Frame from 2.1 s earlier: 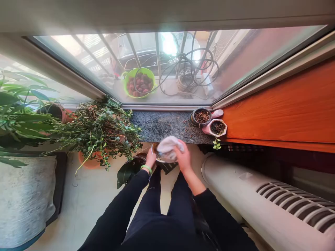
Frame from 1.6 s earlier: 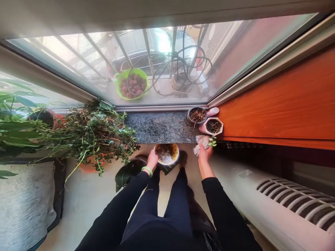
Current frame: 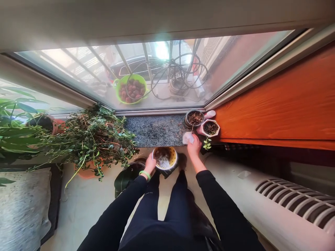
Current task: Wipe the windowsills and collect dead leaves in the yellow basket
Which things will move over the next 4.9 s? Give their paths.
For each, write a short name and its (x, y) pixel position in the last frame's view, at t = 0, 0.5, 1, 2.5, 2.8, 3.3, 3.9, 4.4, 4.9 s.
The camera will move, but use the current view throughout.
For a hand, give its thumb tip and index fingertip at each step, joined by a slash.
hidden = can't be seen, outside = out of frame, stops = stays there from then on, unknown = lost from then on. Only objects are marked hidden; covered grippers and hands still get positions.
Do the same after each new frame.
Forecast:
white cleaning cloth: (187, 138) (181, 138) (183, 137) (135, 122) (159, 120) (163, 119) (154, 125) (156, 122) (160, 122)
left hand: (155, 160)/(155, 152) (155, 160)/(154, 152) (156, 160)/(155, 153) (151, 162)/(151, 154) (151, 161)/(151, 152) (151, 160)/(151, 151) (150, 160)/(151, 152) (149, 165)/(151, 155) (146, 161)/(147, 150)
right hand: (191, 142)/(192, 135) (187, 142)/(185, 135) (187, 141)/(186, 133) (138, 126)/(132, 124) (158, 123)/(155, 119) (162, 120)/(160, 116) (155, 123)/(154, 118) (158, 129)/(154, 123) (165, 125)/(159, 123)

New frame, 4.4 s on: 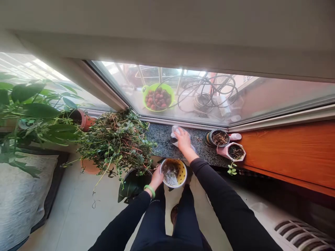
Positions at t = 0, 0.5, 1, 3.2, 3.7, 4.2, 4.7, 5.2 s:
yellow plastic basket: (173, 173) (178, 170) (172, 145) (175, 150) (175, 150) (173, 151) (180, 171) (185, 175)
white cleaning cloth: (175, 132) (180, 133) (191, 138) (191, 138) (191, 138) (187, 134) (184, 130) (188, 140)
left hand: (162, 175)/(164, 165) (163, 172)/(165, 160) (163, 152)/(161, 144) unknown
right hand: (177, 140)/(174, 133) (186, 138)/(180, 134) (201, 157)/(196, 158) unknown

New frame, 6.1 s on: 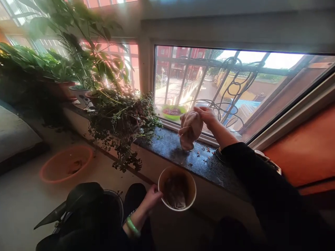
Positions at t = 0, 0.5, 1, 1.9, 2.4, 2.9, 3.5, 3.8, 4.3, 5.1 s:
white cleaning cloth: (190, 130) (187, 125) (173, 138) (192, 120) (164, 132) (178, 136) (220, 162) (206, 153) (203, 148) (206, 148)
right hand: (190, 108)/(197, 114) (194, 100)/(196, 104) (166, 135)/(169, 127) (194, 112)/(194, 106) (163, 136)/(161, 129) (187, 142)/(176, 138) (223, 172)/(222, 160) (210, 159)/(209, 153) (204, 153)/(209, 150) (207, 148)/(211, 148)

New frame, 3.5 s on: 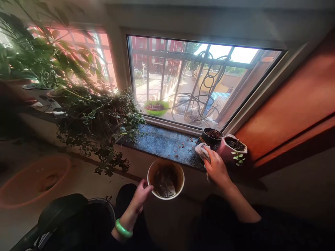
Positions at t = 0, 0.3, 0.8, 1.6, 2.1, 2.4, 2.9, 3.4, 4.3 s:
white cleaning cloth: (202, 151) (190, 144) (187, 140) (190, 139) (188, 134) (183, 135) (183, 132) (175, 133) (189, 142)
right hand: (205, 158)/(203, 148) (193, 148)/(192, 144) (188, 144)/(192, 140) (190, 139)/(194, 139) (192, 135)/(190, 133) (188, 135)/(185, 133) (187, 133)/(183, 128) (179, 133)/(175, 130) (188, 147)/(189, 140)

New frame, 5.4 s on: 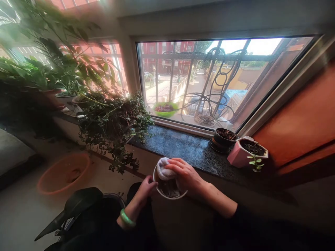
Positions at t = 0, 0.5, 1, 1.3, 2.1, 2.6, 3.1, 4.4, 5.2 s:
yellow plastic basket: (170, 183) (171, 179) (165, 176) (162, 180) (162, 176) (162, 176) (161, 176) (168, 185) (163, 179)
white cleaning cloth: (166, 169) (197, 146) (161, 149) (160, 167) (179, 133) (177, 131) (165, 132) (170, 168) (176, 138)
left hand: (160, 182)/(156, 181) (159, 183)/(156, 181) (154, 180)/(151, 179) (154, 181)/(149, 181) (151, 180)/(148, 180) (150, 180)/(149, 179) (150, 179)/(149, 178) (159, 185)/(155, 184) (151, 184)/(150, 182)
right hand: (173, 174)/(163, 170) (200, 148)/(198, 143) (170, 155)/(161, 146) (173, 170)/(159, 164) (183, 131)/(181, 130) (179, 130)/(175, 129) (169, 133)/(164, 130) (180, 175)/(171, 164) (175, 142)/(176, 135)

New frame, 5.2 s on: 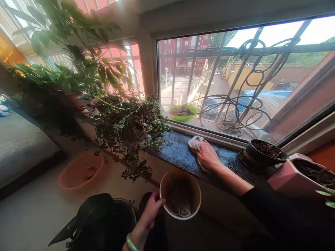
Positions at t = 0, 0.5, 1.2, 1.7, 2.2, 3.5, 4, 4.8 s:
yellow plastic basket: (180, 195) (172, 189) (158, 183) (164, 184) (160, 181) (160, 181) (161, 181) (176, 194)
white cleaning cloth: (196, 146) (168, 136) (164, 176) (189, 141) (170, 136) (170, 125) (177, 138) (192, 167)
left hand: (167, 199)/(164, 195) (159, 195)/(157, 193) (149, 187)/(145, 186) (152, 191)/(151, 189) (147, 188)/(146, 187) (150, 187)/(148, 188) (151, 188)/(148, 188) (163, 202)/(160, 199)
right hand: (195, 151)/(196, 143) (166, 136)/(161, 132) (176, 176)/(163, 170) (190, 146)/(190, 142) (163, 136)/(159, 132) (171, 127)/(168, 124) (174, 132)/(170, 131) (200, 171)/(187, 161)

